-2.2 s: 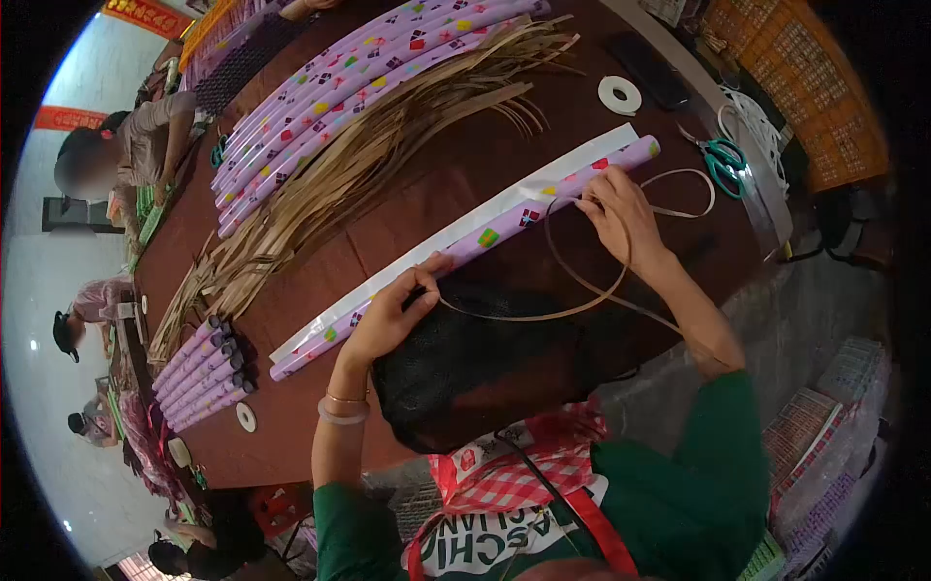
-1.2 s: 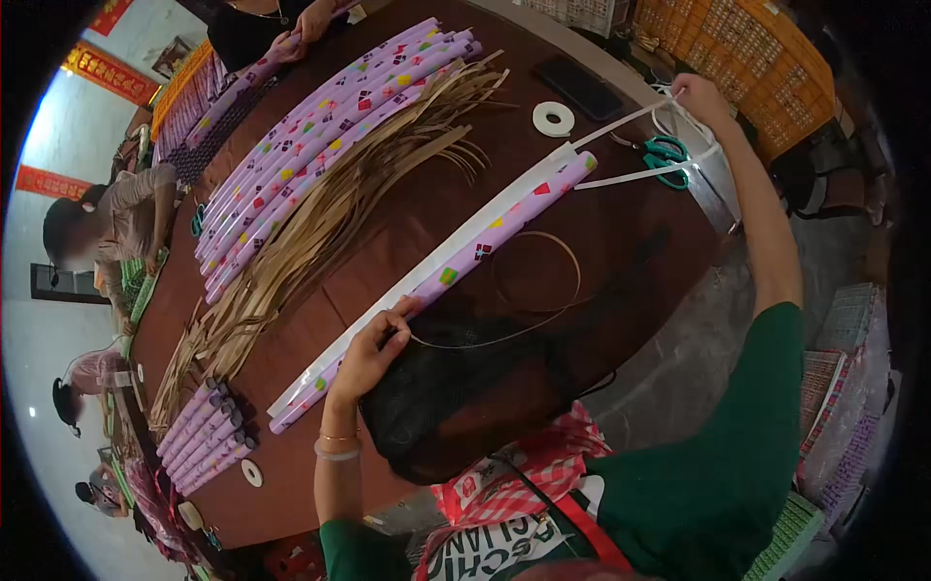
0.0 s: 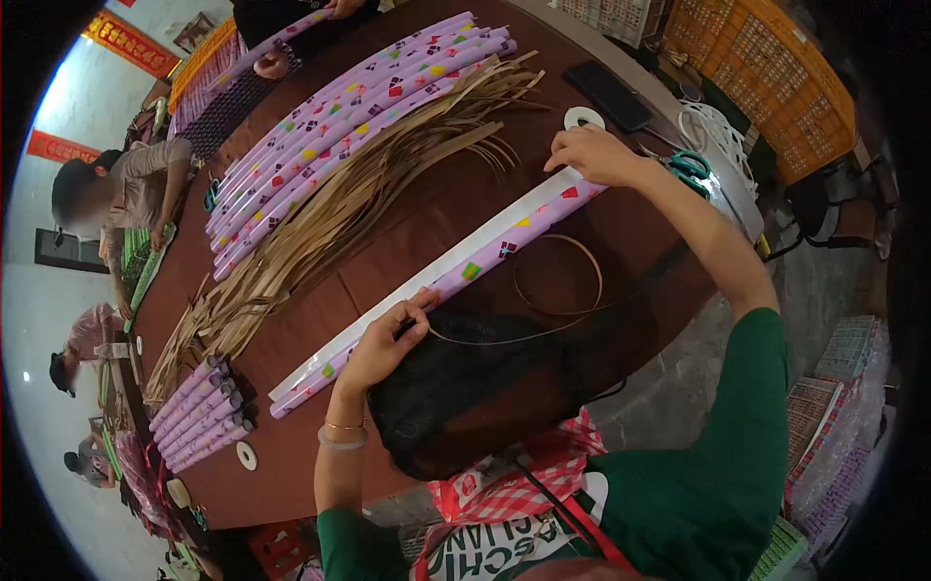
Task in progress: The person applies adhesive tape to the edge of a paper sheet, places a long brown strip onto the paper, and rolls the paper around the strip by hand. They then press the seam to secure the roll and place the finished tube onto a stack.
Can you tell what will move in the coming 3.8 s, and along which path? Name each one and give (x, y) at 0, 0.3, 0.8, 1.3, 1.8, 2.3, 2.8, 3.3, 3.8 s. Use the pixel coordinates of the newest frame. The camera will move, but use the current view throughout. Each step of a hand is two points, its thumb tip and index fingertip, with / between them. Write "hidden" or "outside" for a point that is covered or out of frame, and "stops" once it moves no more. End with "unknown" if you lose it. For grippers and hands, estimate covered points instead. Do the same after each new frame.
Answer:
long brown paper strip: (599, 288) (599, 285) (599, 285) (597, 284) (561, 328) (530, 334) (414, 416) (348, 336) (346, 321)
rolled purple patterned paper sheet: (442, 280) (441, 280) (440, 281) (441, 281) (440, 281) (427, 294) stops
left hand: (428, 326)/(425, 328) (427, 330)/(423, 331) (427, 328)/(426, 327) (427, 329)/(425, 328) (426, 327)/(424, 328) (425, 322)/(424, 320) (317, 433)/(323, 430) (245, 416)/(250, 411) (256, 403)/(258, 399)
right hand: (572, 159)/(551, 170) (585, 159)/(566, 170) (565, 174)/(548, 184) (580, 169)/(562, 179) (559, 313)/(543, 293) (584, 337)/(586, 330) (610, 372)/(616, 381) (606, 157)/(620, 165) (554, 158)/(572, 163)

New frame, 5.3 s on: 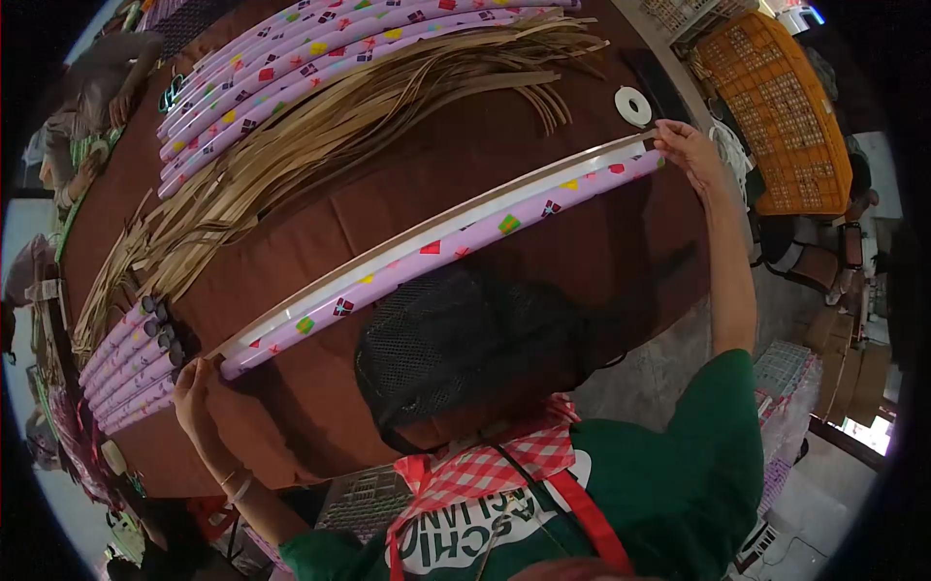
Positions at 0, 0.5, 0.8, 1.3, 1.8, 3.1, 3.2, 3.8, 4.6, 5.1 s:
long brown paper strip: (422, 228) (424, 227) (422, 226) (409, 238) (383, 249) (383, 251) (378, 255) (387, 250) (391, 254) (403, 243)
rolled purple patterned paper sheet: (433, 248) (433, 248) (433, 248) (426, 254) (408, 258) (408, 260) (405, 263) (412, 261) (413, 264) (423, 257)
left hand: (199, 363)/(203, 361) (203, 354)/(208, 353) (208, 356)/(214, 353) (210, 354)/(215, 353) (213, 356)/(218, 354) stops

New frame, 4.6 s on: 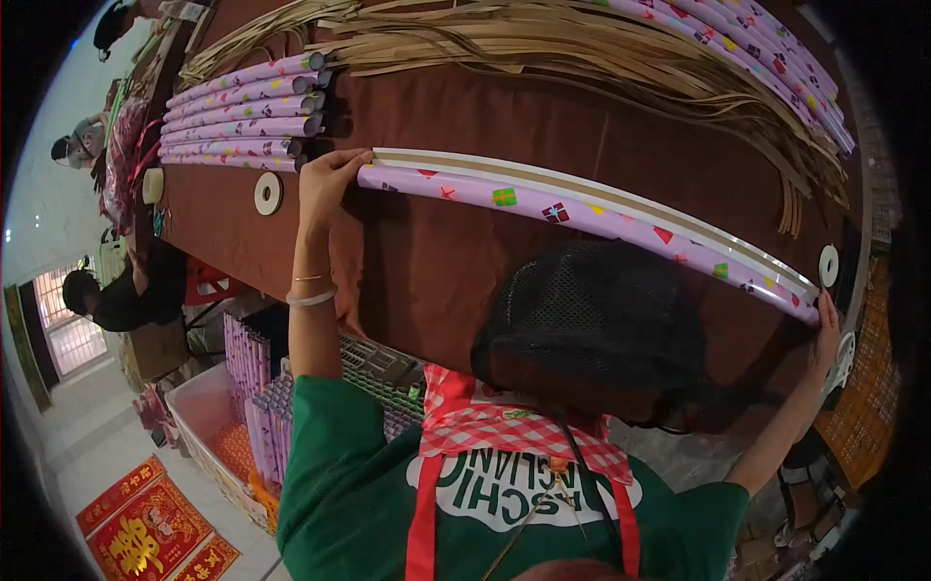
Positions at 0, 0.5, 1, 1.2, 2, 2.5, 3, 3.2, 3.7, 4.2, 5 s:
long brown paper strip: (611, 203) (634, 207) (657, 213) (657, 216) (655, 217) (657, 218) (652, 217) stops

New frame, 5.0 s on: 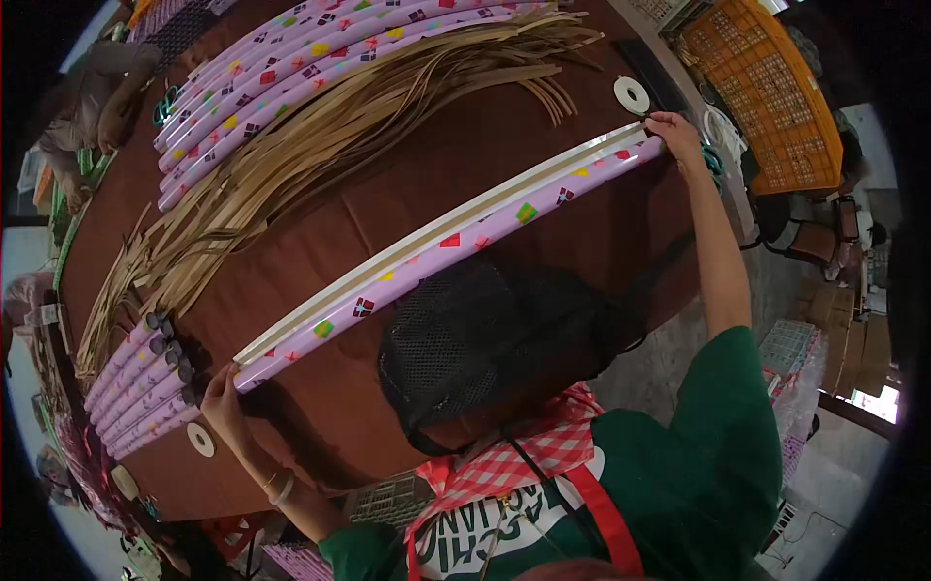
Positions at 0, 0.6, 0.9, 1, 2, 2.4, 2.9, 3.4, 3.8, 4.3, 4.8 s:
long brown paper strip: (433, 232) (429, 236) (430, 236) (430, 235) (431, 235) (426, 242) (426, 241) (429, 234) (401, 239) (411, 241) (409, 246)
rolled purple patterned paper sheet: (442, 247) (438, 250) (440, 250) (441, 250) (441, 249) (435, 255) (436, 255) (438, 249) (410, 256) stops
right hand: (645, 121)/(651, 117) (617, 139)/(621, 127) (639, 130)/(642, 119) (640, 130)/(643, 119) (626, 136)/(633, 129) (613, 143)/(622, 138) (590, 150)/(600, 145) (645, 129)/(656, 128) (682, 136)/(680, 129) (681, 141)/(681, 137) (679, 137)/(676, 139)

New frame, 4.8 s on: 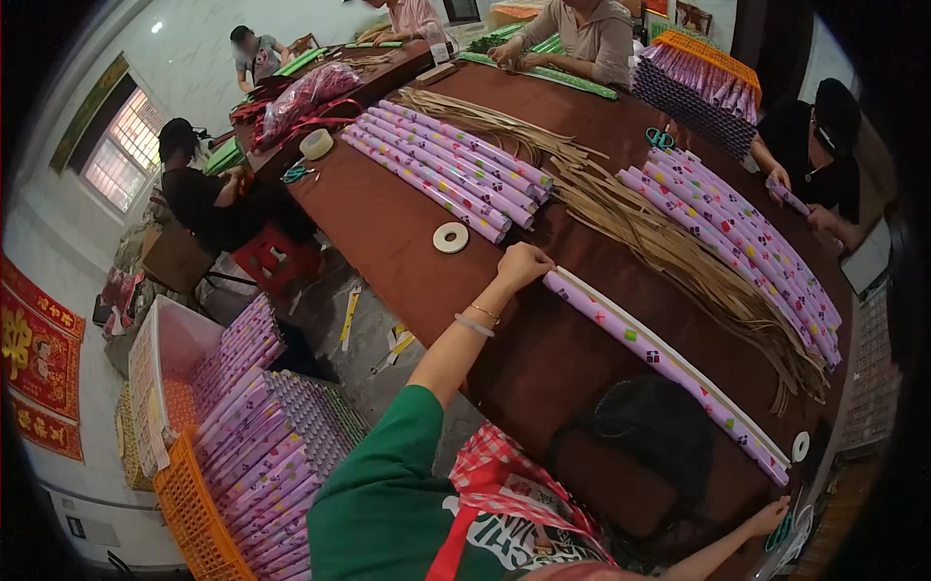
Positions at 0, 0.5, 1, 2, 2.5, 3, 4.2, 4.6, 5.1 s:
long brown paper strip: (687, 369) (684, 364) (677, 356) (673, 340) (677, 342) (672, 340) (678, 356) (688, 366) (685, 372)
rolled purple patterned paper sheet: (676, 376) (675, 372) (670, 365) (654, 350) (667, 351) (663, 354) (670, 368) (682, 376) (679, 383)
right hand: (789, 496)/(783, 501) (790, 497)/(782, 498) (790, 488)/(785, 484) (588, 280)/(584, 275) (620, 309)/(618, 301) (675, 349)/(671, 331) (691, 367)/(686, 364) (746, 396)/(748, 396) (698, 378)/(712, 374)

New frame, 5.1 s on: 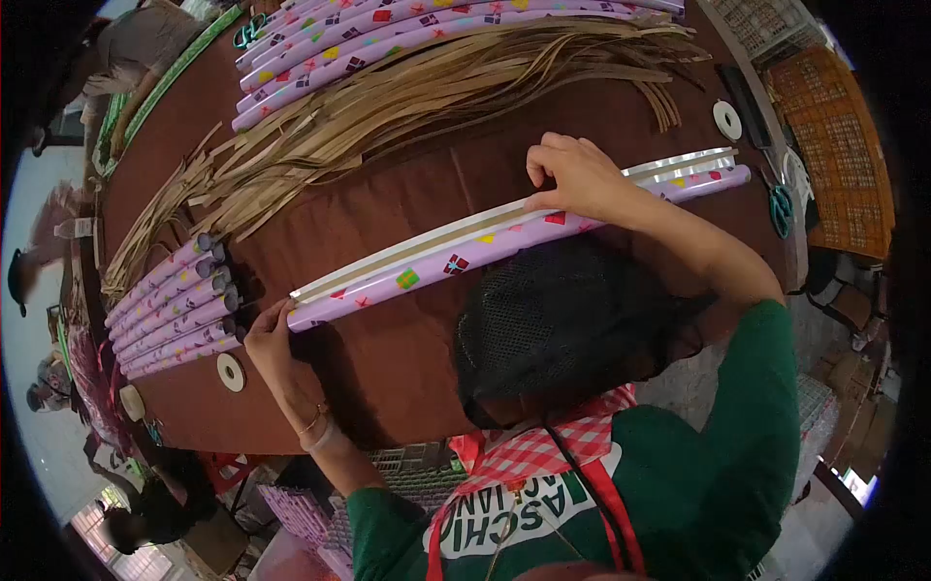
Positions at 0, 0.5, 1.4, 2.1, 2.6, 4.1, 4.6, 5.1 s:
long brown paper strip: (512, 215) (518, 212) (519, 213) (533, 206) (531, 209) (521, 215) (520, 211) (486, 221)
rolled purple patterned paper sheet: (519, 234) (524, 231) (527, 230) (538, 223) (535, 225) (526, 230) (524, 228) (490, 241)
right hand: (535, 205)/(547, 183) (564, 194)/(576, 172) (612, 184)/(620, 158) (652, 179)/(658, 156) (712, 163)/(718, 145) (634, 176)/(642, 170) (635, 176)/(646, 169) (642, 167)/(651, 163)

